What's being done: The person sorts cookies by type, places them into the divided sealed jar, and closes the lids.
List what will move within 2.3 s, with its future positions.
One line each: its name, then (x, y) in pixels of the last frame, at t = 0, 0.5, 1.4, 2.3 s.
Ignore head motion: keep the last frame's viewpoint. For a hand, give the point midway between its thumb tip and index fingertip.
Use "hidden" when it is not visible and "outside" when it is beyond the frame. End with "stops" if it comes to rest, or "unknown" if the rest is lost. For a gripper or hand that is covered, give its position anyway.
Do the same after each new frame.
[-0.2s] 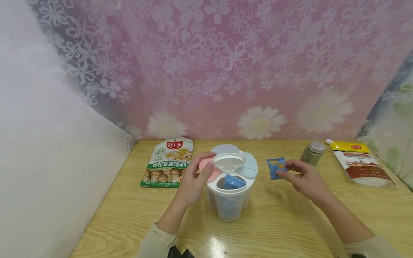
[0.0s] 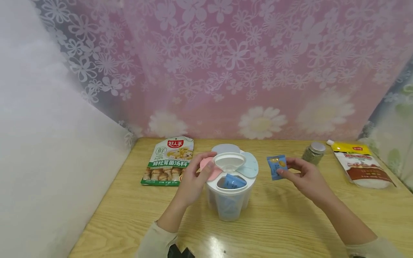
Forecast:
small blue cookie packet: (277, 167) (275, 165) (234, 180) hidden
right hand: (283, 167) (283, 167) (248, 175) (248, 161)

